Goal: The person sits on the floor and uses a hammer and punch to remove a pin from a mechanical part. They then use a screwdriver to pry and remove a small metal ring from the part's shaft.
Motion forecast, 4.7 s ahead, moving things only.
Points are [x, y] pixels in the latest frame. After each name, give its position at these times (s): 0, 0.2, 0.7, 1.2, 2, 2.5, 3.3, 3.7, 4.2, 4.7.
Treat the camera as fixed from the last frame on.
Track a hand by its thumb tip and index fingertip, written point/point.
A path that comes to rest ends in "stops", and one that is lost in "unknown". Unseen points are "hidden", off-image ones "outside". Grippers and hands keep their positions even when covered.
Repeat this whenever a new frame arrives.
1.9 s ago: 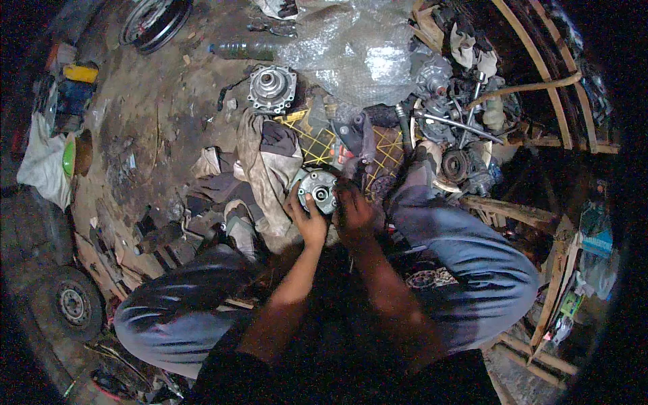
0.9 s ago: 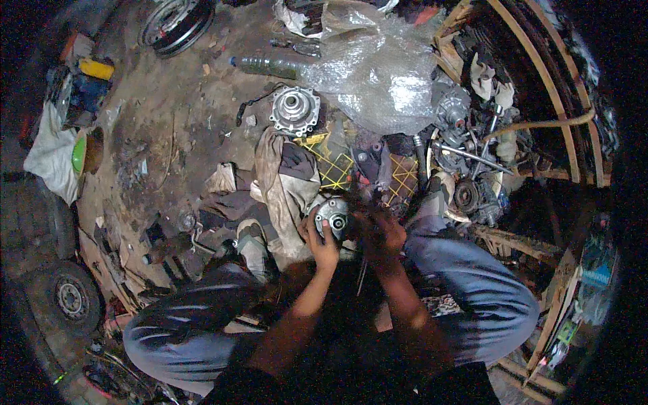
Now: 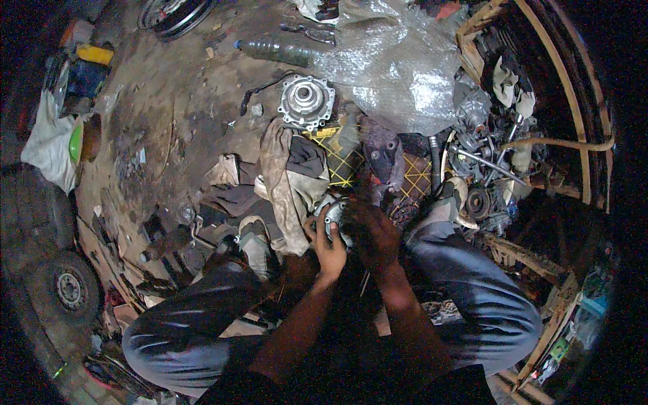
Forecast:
silver cylindrical compressor housing: [336, 221] [337, 220] [339, 222] [339, 222] [342, 224] [349, 220] [352, 215] [347, 223] stops
dirty beige cloth: [291, 182] [291, 182] [291, 182] [291, 182] [291, 182] [291, 182] [291, 182] [291, 182] [259, 178] [195, 151]
small dark hammer: hidden hidden hidden hidden [358, 197] [357, 195] [441, 140] [378, 215] [365, 221] [374, 216]
left hand: [333, 224]/[326, 208] [334, 224]/[327, 209] [333, 221]/[329, 205] [333, 217]/[330, 203] [333, 209]/[334, 195] [343, 206]/[337, 197] [337, 203]/[335, 193] [323, 208]/[317, 193] [271, 218]/[265, 189] [166, 166]/[145, 162]
right hand: [354, 224]/[353, 203] [355, 218]/[355, 201] [359, 216]/[359, 203] [343, 228]/[346, 209] [358, 210]/[361, 211] [367, 211]/[370, 207] [423, 146]/[431, 141] [380, 218]/[378, 213] [358, 225]/[363, 216] [370, 218]/[372, 212]

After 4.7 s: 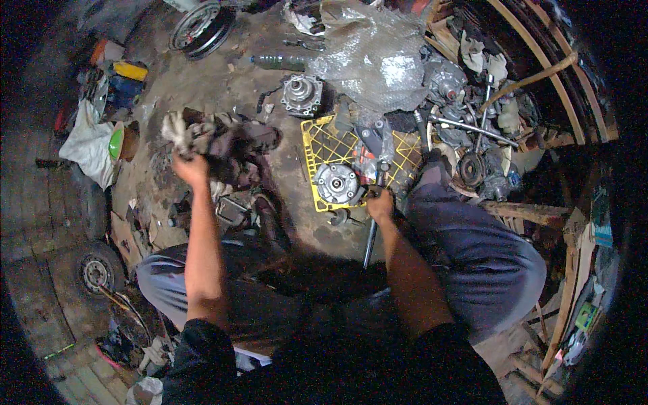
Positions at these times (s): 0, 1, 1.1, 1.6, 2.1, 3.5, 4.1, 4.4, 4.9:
dirty beige cloth: [218, 142] [227, 152] stops
small dark hammer: [374, 192] [364, 159] [368, 154] [357, 137] [362, 166] [347, 162] [342, 169] [347, 166] [379, 162]
left hand: [193, 151]/[177, 148] [317, 163]/[313, 164] [318, 158]/[315, 160] [319, 153]/[319, 158] [332, 179]/[330, 167] [336, 175]/[333, 166] [340, 178]/[336, 169] [342, 180]/[338, 171] [353, 203]/[326, 172]
right hand: [369, 194]/[371, 189] [365, 152]/[361, 151] [367, 148]/[363, 147] [343, 124]/[347, 132] [351, 161]/[352, 156] [357, 169]/[349, 159] [350, 171]/[355, 168] [352, 176]/[356, 176] [375, 171]/[375, 159]

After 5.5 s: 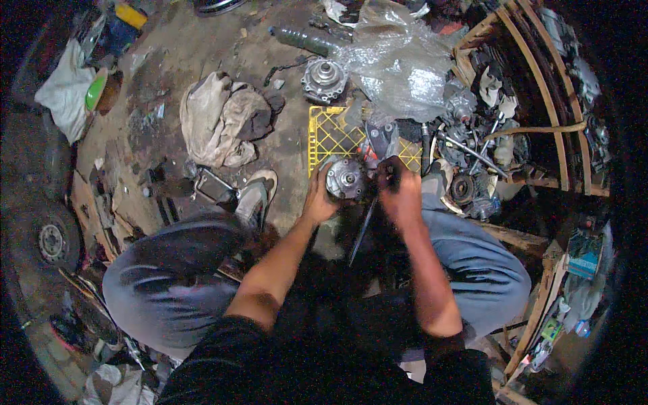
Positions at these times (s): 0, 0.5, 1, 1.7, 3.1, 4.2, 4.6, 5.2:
small dark hammer: [390, 176] [397, 176] [397, 181] [390, 187] [372, 194] [385, 186] [380, 190] [368, 194]
right hand: [383, 175]/[387, 165] [385, 174]/[389, 162] [385, 180]/[386, 173] [382, 183]/[383, 178] [359, 204]/[365, 185] [389, 183]/[384, 188] [383, 181]/[373, 187] [367, 185]/[363, 182]

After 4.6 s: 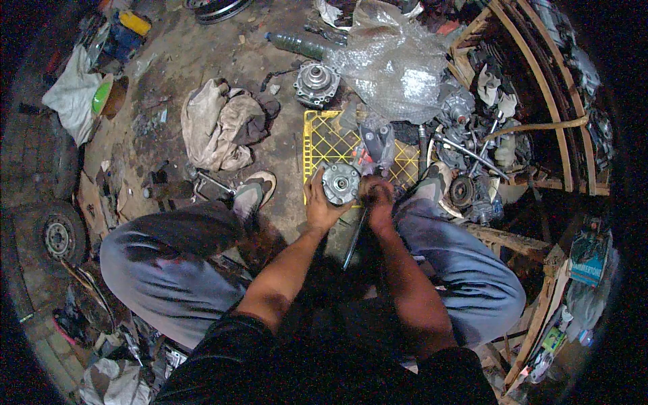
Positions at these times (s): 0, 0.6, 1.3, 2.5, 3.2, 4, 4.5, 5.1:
small dark hammer: [373, 193] [362, 197] [365, 191] [376, 187] [394, 176] [376, 172] [366, 180] [380, 173]
right hand: [375, 183]/[366, 190] [361, 188]/[358, 186] [357, 188]/[369, 163] [379, 203]/[381, 204] [400, 191]/[398, 180] [370, 181]/[377, 165] [372, 188]/[373, 183] [380, 181]/[383, 165]

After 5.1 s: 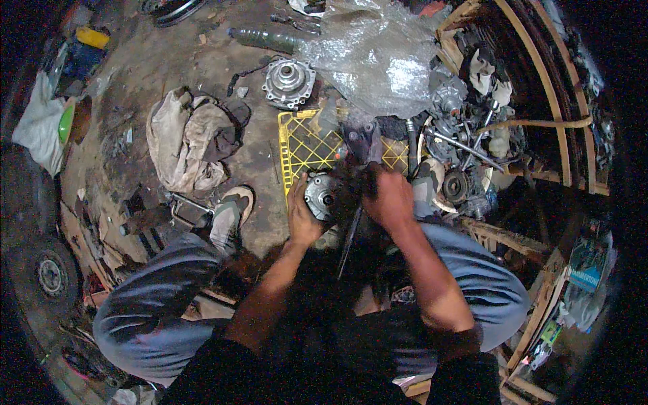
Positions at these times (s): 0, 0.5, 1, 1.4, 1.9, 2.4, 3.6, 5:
silver cylindrical compressor housing: [324, 196] [325, 196] [325, 196] [325, 196] [326, 196] [329, 192] [338, 193] [347, 190]
small dark hammer: [369, 182] [371, 184] [365, 187] [358, 190] [347, 189] [342, 186] [335, 189] hidden
left hand: [335, 211]/[304, 178] [335, 215]/[306, 175] [336, 214]/[306, 176] [334, 214]/[306, 176] [325, 215]/[314, 174] [338, 212]/[322, 170] [348, 217]/[324, 172] [321, 171]/[324, 171]
right hand: [369, 192]/[371, 173] [366, 199]/[374, 173] [360, 203]/[365, 172] [357, 208]/[360, 172] [347, 206]/[348, 164] [345, 200]/[344, 167] [346, 188]/[350, 187] [372, 181]/[372, 179]

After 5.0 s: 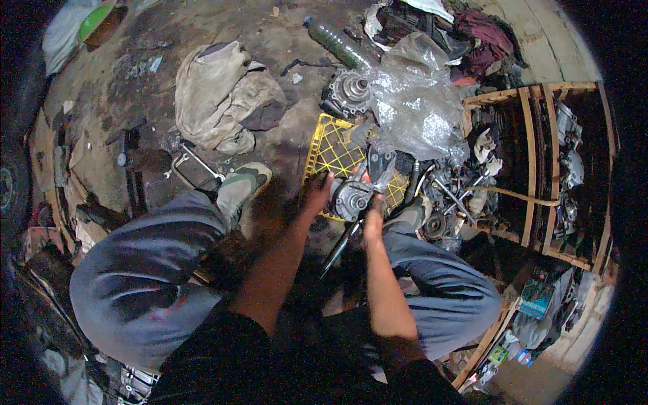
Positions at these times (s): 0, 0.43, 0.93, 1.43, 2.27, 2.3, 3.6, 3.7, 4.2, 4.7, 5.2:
silver cylindrical compressor housing: [351, 199] [358, 196] [495, 217] [421, 369] [310, 346] [311, 352] outside outside [354, 360] [358, 348] [360, 352]
long thin metal pin: hidden hidden [493, 286] [468, 362] [347, 380] [350, 383] outside outside [346, 403] hidden hidden
left hand: [334, 175]/[332, 176] [334, 168]/[343, 167] [487, 342]/[498, 184] outside/[419, 382] [343, 374]/[231, 324] [340, 384]/[227, 326] outside/[182, 339] outside/[186, 339] [317, 390]/[275, 294] [344, 375]/[310, 317] [337, 370]/[304, 321]
right hand: [379, 198]/[374, 196] [386, 190]/[371, 180] [518, 222]/[497, 173] [501, 273]/[470, 233] [471, 285]/[390, 282] [470, 287]/[388, 284] outside outside outside/[378, 351] [452, 370]/[494, 350] outside

